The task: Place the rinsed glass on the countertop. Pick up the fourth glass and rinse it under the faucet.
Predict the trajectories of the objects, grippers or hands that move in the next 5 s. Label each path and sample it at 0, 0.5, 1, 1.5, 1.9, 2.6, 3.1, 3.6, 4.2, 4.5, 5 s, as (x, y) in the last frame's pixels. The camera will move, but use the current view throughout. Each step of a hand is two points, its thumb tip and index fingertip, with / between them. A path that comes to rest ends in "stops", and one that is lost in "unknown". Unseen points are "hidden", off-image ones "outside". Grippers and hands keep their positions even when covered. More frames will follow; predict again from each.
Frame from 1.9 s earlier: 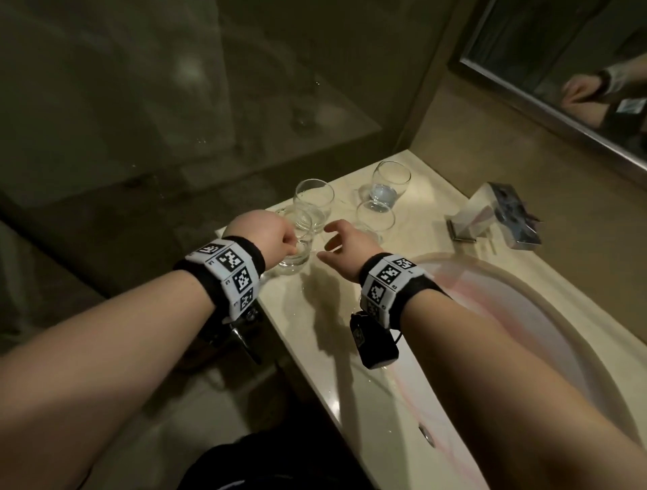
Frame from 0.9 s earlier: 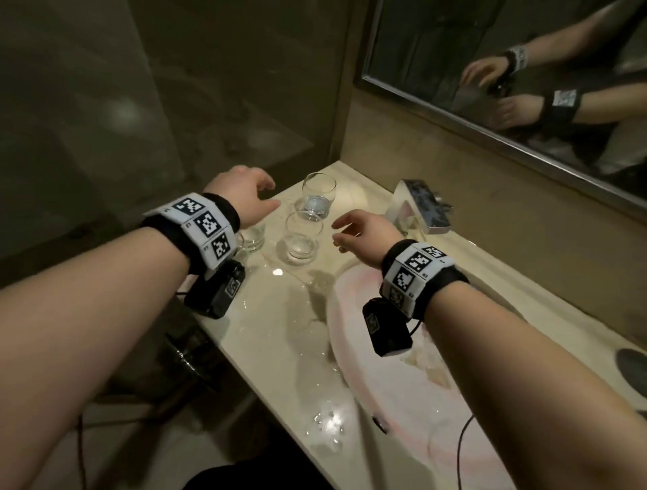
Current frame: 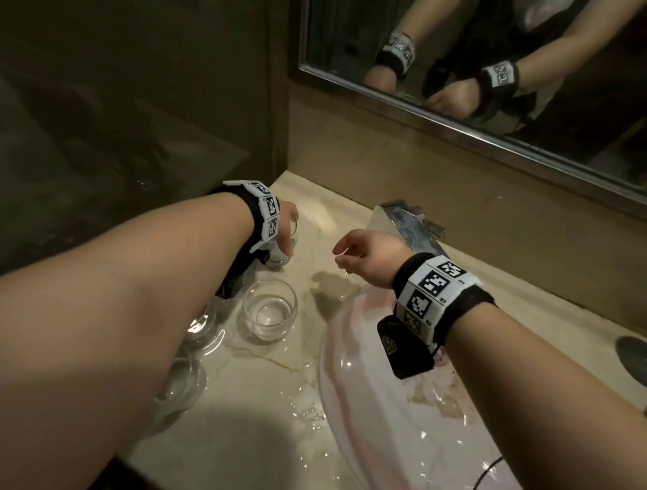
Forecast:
clear drinking glass: (281, 245) (324, 227) (413, 327) (415, 321) (407, 290) (409, 287) (429, 317) (463, 316) (417, 298) (414, 296) (430, 303)
left hand: (288, 256)/(291, 218) (332, 240)/(329, 194) (430, 338)/(400, 282) (432, 327)/(397, 290) (422, 316)/(393, 282) (424, 313)/(399, 275) (451, 321)/(408, 294) (424, 329)/(406, 317) (414, 318)/(387, 289) (414, 321)/(387, 287) (419, 326)/(393, 293)
right hand: (332, 256)/(332, 254) (415, 219)/(412, 220) (566, 315)/(562, 320) (451, 240)/(456, 225) (423, 227)/(424, 228) (422, 224)/(417, 218) (425, 347)/(420, 286) (468, 328)/(445, 283) (414, 325)/(422, 277) (405, 324)/(418, 274) (433, 332)/(430, 272)

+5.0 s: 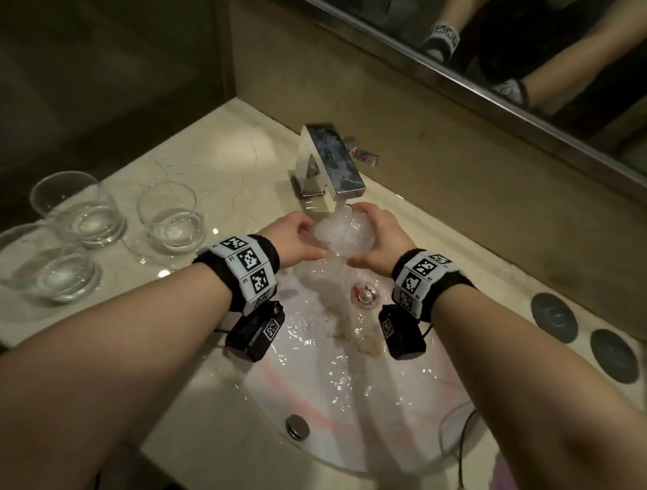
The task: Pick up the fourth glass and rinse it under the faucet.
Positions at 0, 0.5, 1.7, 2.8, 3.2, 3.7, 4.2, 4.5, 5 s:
clear drinking glass: (345, 231) (368, 242) (339, 225) (336, 236) (340, 222) (336, 227) (329, 226) stops
left hand: (327, 250)/(312, 220) (335, 255)/(320, 221) (319, 237)/(306, 215) (339, 241)/(345, 240) (331, 220)/(334, 217) (335, 229)/(335, 222) (333, 230)/(331, 218) (327, 226)/(324, 218) (328, 233)/(325, 223)
right hand: (345, 261)/(354, 204) (393, 250)/(359, 203) (326, 254)/(346, 205) (328, 267)/(344, 202) (346, 234)/(351, 208) (348, 204)/(334, 222) (343, 210)/(340, 219) (334, 231)/(341, 208) (344, 205)/(346, 211)

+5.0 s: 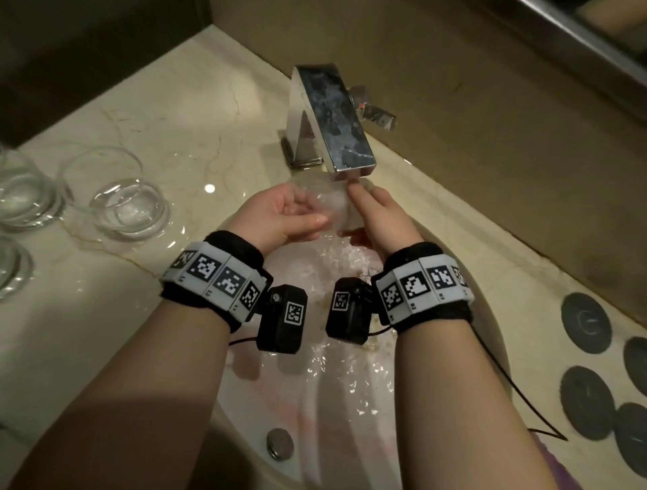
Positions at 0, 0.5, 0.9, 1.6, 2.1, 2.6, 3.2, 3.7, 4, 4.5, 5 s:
clear drinking glass: (328, 204) (327, 203) (332, 197) (329, 200) (326, 198) (328, 206) (331, 202) (335, 211) (339, 215) stops
left hand: (325, 220)/(321, 207) (327, 222)/(320, 205) (323, 213)/(317, 198) (318, 207)/(317, 194) (317, 218)/(314, 198) (322, 216)/(318, 201) (304, 219)/(306, 210) (310, 211)/(302, 214) (334, 236)/(329, 201) (334, 234)/(312, 168) (334, 231)/(322, 201)
right hand: (347, 182)/(349, 188) (355, 177)/(349, 202) (337, 213)/(358, 169) (331, 216)/(351, 178) (329, 203)/(344, 192) (343, 188)/(349, 197) (312, 218)/(346, 165) (323, 236)/(357, 194) (315, 250)/(341, 208) (319, 249)/(345, 202) (321, 253)/(347, 204)

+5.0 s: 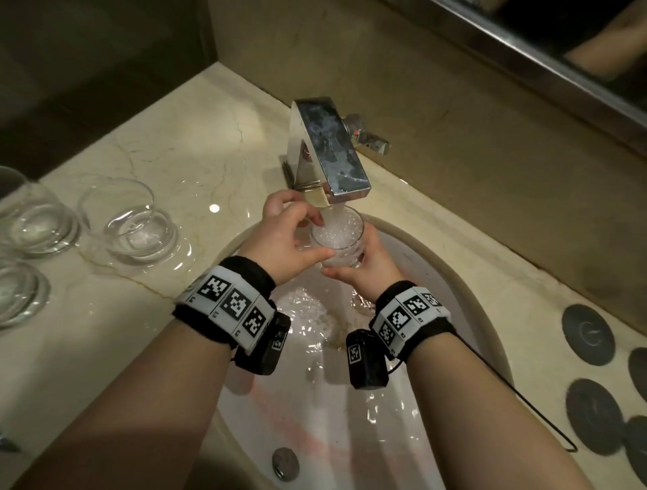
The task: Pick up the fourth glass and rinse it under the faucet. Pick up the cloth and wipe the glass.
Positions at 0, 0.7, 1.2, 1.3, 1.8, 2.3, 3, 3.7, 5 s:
clear drinking glass: (337, 235) (319, 225) (313, 228) (316, 233) (312, 259) (339, 328) (128, 327) (99, 326) hidden
left hand: (333, 250)/(322, 222) (286, 224)/(300, 227) (283, 227)/(291, 246) (288, 229)/(293, 250) (280, 251)/(286, 266) (297, 341)/(312, 372) (52, 361)/(62, 369) (57, 352)/(91, 346) outside/(461, 475)
right hand: (322, 270)/(346, 223) (291, 240)/(326, 198) (376, 200)/(402, 153) (387, 189)/(397, 139) (357, 236)/(370, 193) (333, 387)/(357, 290) (107, 401)/(142, 304) (193, 374)/(218, 340) outside

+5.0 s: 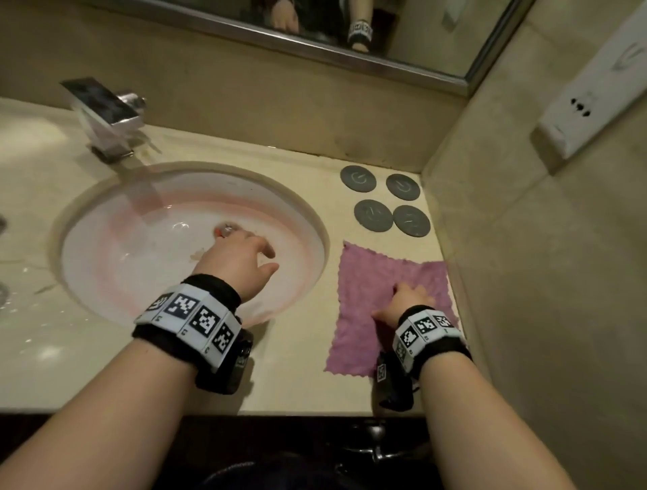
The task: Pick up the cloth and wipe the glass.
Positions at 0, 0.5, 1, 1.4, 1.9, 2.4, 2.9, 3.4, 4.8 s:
clear drinking glass: hidden outside outside outside (3, 231) (148, 181) (166, 160) (152, 137) (135, 94)
purple cloth: (384, 303) (301, 270) (51, 241) outside (70, 238) (236, 219) (130, 145) (58, 97) outside
left hand: (277, 259)/(272, 249) (183, 249)/(182, 250) outside outside outside (110, 180)/(120, 172) (150, 162)/(173, 159) (149, 125)/(186, 124) (106, 41)/(160, 67)
right hand: (376, 310)/(396, 291) (291, 219)/(291, 227) (138, 184)/(136, 199) (105, 195)/(81, 214) (187, 189)/(168, 198) (281, 215)/(279, 186) (178, 153)/(197, 130) (159, 113)/(169, 87) (158, 80)/(157, 38)

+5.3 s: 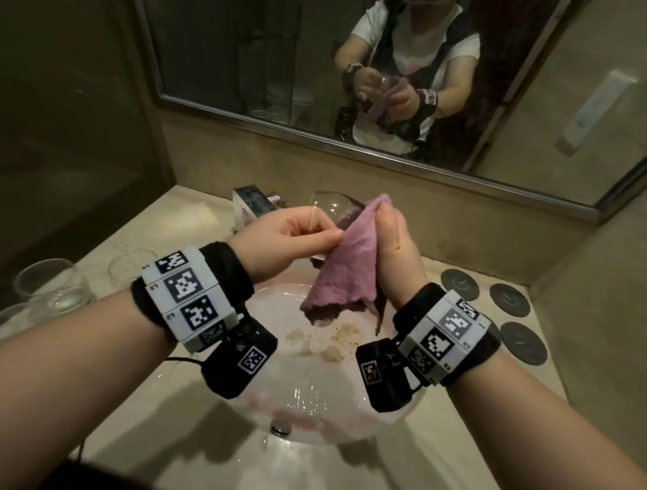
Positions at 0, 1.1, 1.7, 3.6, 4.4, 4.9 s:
clear drinking glass: (333, 220) (297, 274) (277, 209) (302, 227) (320, 226) (320, 235)
purple cloth: (353, 263) (328, 283) (304, 185) (369, 233) (345, 262) (402, 214)
left hand: (352, 241)/(342, 246) (303, 246)/(302, 254) (252, 168)/(313, 189) (272, 189)/(311, 206) (295, 181)/(340, 211) (282, 189)/(323, 214)
right hand: (377, 195)/(351, 223) (329, 226)/(291, 248) (283, 229)/(306, 166) (381, 185)/(357, 187) (344, 203)/(314, 224) (440, 176)/(410, 157)

